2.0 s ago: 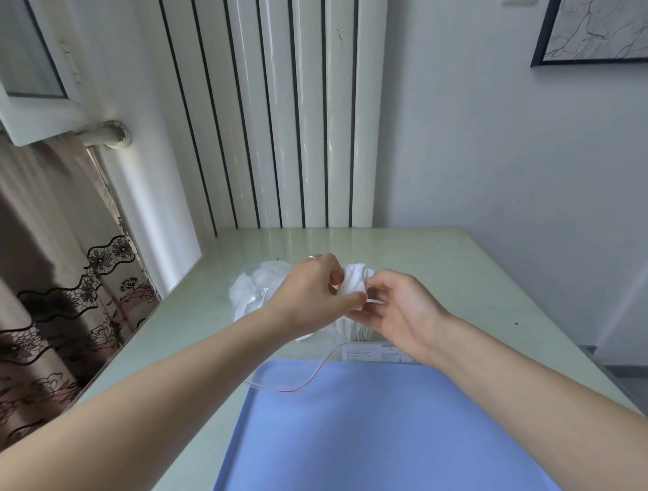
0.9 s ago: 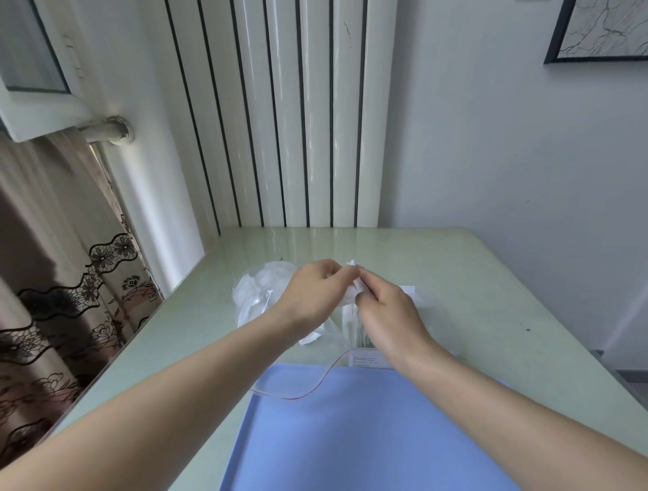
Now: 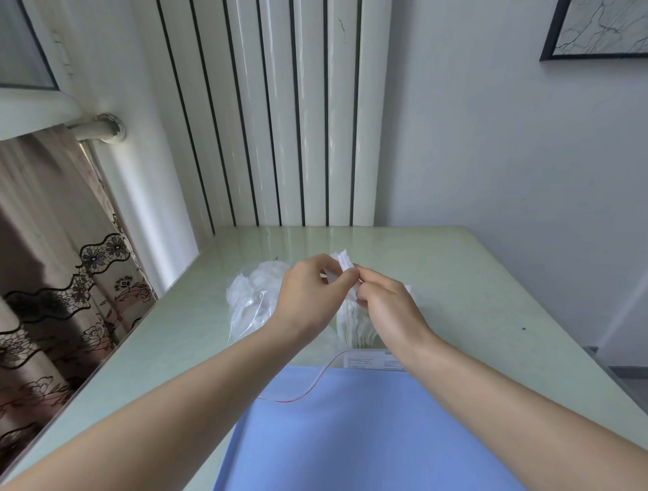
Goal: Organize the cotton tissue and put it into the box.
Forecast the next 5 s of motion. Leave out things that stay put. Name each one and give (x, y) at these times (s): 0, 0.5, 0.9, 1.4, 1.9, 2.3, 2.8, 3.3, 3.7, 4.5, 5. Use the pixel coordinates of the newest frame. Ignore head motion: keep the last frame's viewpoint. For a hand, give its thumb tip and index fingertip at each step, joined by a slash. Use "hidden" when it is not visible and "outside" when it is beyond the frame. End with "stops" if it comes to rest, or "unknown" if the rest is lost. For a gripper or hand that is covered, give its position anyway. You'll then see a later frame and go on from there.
bunch of white cotton tissues: (343, 270) (354, 276) (353, 273) (354, 277) (360, 279) (408, 287) (375, 310) (376, 316) (369, 316) hidden hidden
clear zip bag of cotton tissues: (257, 298) (257, 298) (257, 298) (257, 298) (257, 298) (257, 298) (257, 298) (257, 298) (257, 298) (279, 315) (276, 310)
left hand: (354, 265)/(348, 278) (339, 271)/(340, 265) (345, 280)/(350, 242) (346, 281)/(360, 256) (353, 261)/(347, 267) (354, 271)/(343, 274) (346, 305)/(338, 298) (373, 331)/(355, 301) (368, 327)/(358, 298) (255, 305)/(231, 295) (249, 324)/(242, 308)
right hand: (359, 291)/(327, 267) (363, 278)/(366, 264) (371, 276)/(375, 267) (361, 273)/(367, 265) (365, 274)/(362, 277) (412, 283)/(413, 279) (377, 309)/(386, 296) (385, 306)/(376, 310) (371, 291)/(360, 305) (289, 378)/(272, 375) (297, 335)/(298, 316)

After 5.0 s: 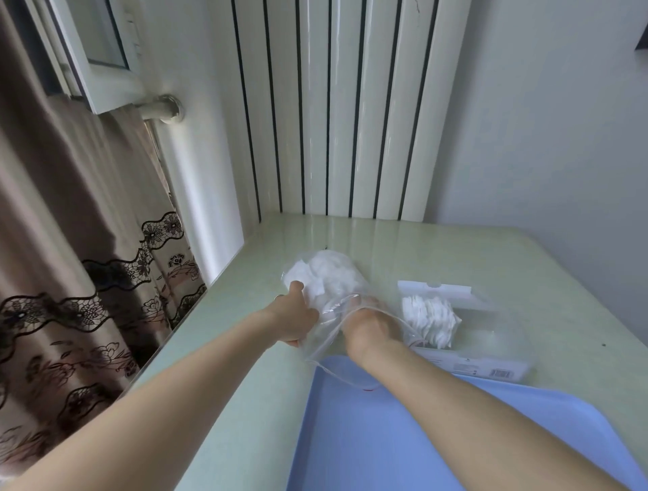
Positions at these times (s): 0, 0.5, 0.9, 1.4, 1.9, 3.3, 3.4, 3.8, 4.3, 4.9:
bunch of white cotton tissues: hidden (343, 342) (346, 338) (433, 287) (441, 293) (486, 320) (471, 320) (448, 326) (454, 314) (460, 322)
clear zip bag of cotton tissues: (331, 300) (330, 299) (329, 296) (338, 278) stops
left hand: (310, 312)/(301, 295) (310, 310)/(307, 296) (300, 301)/(293, 281) (426, 283)/(415, 265) (436, 289)/(446, 265) (441, 332)/(417, 280) (437, 337)/(418, 288) (431, 326)/(419, 296) (461, 338)/(432, 296) (454, 305)/(429, 267)
right hand: (357, 327)/(357, 309) (353, 328)/(349, 328) (366, 340)/(338, 322) (438, 289)/(428, 269) (459, 265)/(433, 258) (493, 310)/(496, 297) (478, 311)/(482, 298) (454, 309)/(457, 300) (468, 286)/(465, 298) (466, 283)/(450, 300)

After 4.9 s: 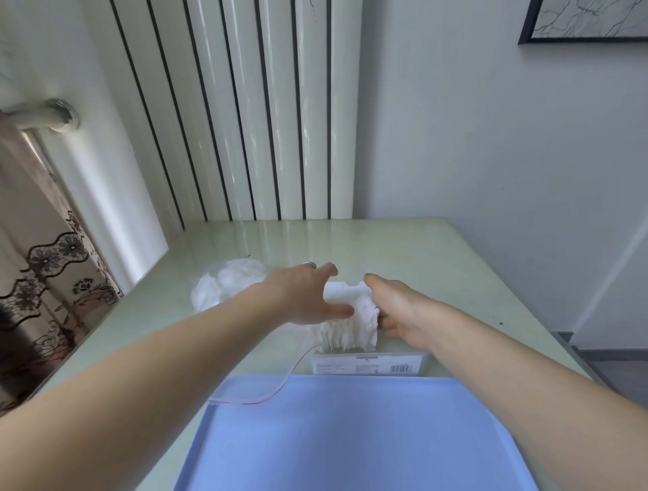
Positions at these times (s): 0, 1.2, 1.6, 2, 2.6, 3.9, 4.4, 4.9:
bunch of white cotton tissues: hidden hidden hidden (240, 350) (301, 349) (330, 315) (334, 311) (336, 315)
clear zip bag of cotton tissues: (229, 285) (233, 305) (231, 305) (239, 306) (221, 291) stops
left hand: (353, 305)/(334, 268) (202, 311)/(216, 306) (221, 308)/(221, 308) (215, 303)/(214, 300) (274, 283)/(274, 266) (321, 311)/(323, 287) (320, 314)/(311, 303) (321, 323)/(322, 310)
right hand: (367, 281)/(357, 299) (232, 339)/(225, 307) (234, 334)/(242, 316) (241, 353)/(247, 338) (309, 346)/(320, 331) (351, 312)/(337, 309) (357, 310)/(346, 301) (358, 315)/(345, 303)

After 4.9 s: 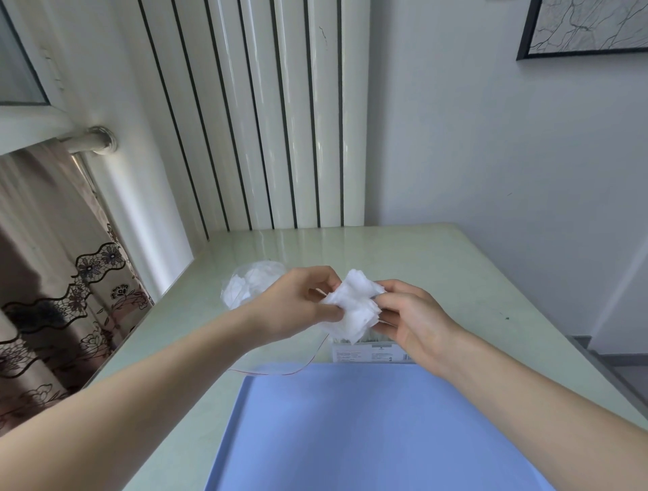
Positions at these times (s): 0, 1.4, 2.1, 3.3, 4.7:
bunch of white cotton tissues: (353, 306) (357, 289) (348, 289) (382, 315) (384, 312)
left hand: (340, 311)/(341, 300) (341, 289)/(338, 276) (347, 282)/(347, 266) (354, 327)/(343, 299) (382, 315)/(362, 290)
right hand: (373, 306)/(361, 296) (368, 294)/(362, 269) (355, 289)/(357, 273) (383, 306)/(395, 291) (378, 284)/(371, 301)

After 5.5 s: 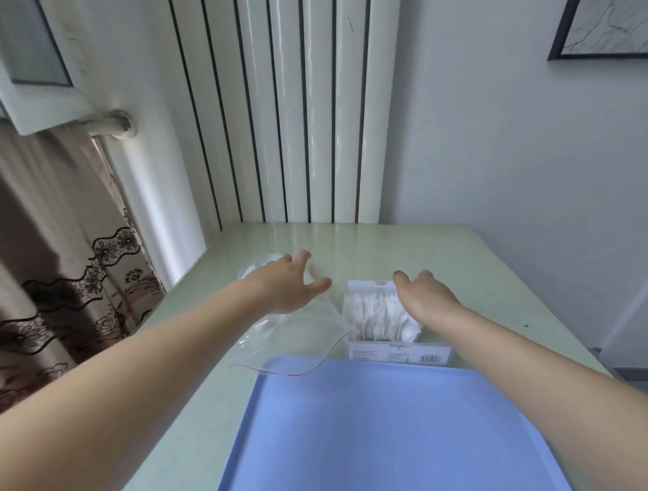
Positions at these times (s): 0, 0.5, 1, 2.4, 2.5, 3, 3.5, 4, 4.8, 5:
bunch of white cotton tissues: hidden hidden hidden (363, 299) (371, 297) (369, 296) (371, 286) (375, 288) (364, 294) (363, 297)
clear zip bag of cotton tissues: (283, 322) (277, 305) (279, 298) (274, 280) stops
left hand: (328, 277)/(306, 252) (249, 303)/(245, 297) (243, 295)/(252, 305) (343, 273)/(348, 273) (358, 287)/(355, 284) (343, 292)/(346, 277) (389, 291)/(364, 287) (383, 305)/(356, 285) (369, 278)/(352, 286) (357, 288)/(359, 270)
right hand: (401, 272)/(414, 284) (303, 358)/(278, 356) (285, 336)/(275, 321) (368, 305)/(353, 300) (376, 302)/(359, 298) (388, 285)/(366, 294) (398, 276)/(376, 287) (386, 287)/(368, 288) (393, 280)/(389, 277) (388, 281)/(384, 277)

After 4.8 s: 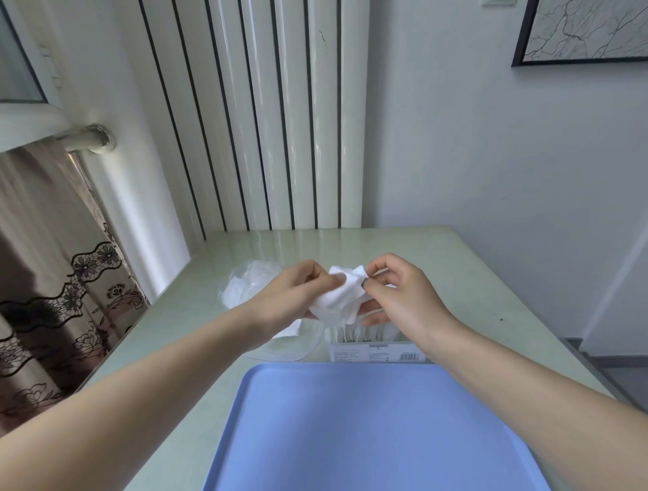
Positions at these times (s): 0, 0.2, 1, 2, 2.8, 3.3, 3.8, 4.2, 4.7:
bunch of white cotton tissues: (340, 296) (340, 299) (330, 298) (353, 298) (393, 286) (414, 296) (391, 307) (386, 311) (389, 319)
left hand: (344, 280)/(328, 289) (333, 290)/(335, 273) (320, 286)/(325, 272) (350, 293)/(354, 284) (376, 271)/(373, 255) (382, 320)/(399, 306) (368, 315)/(380, 309) (369, 316)/(374, 294) (323, 268)/(315, 243)
right hand: (368, 281)/(363, 279) (363, 282)/(359, 278) (397, 270)/(394, 268) (356, 287)/(357, 253) (397, 280)/(395, 283) (416, 293)/(424, 290) (386, 304)/(396, 304) (390, 303)/(383, 300) (389, 301)/(389, 279)

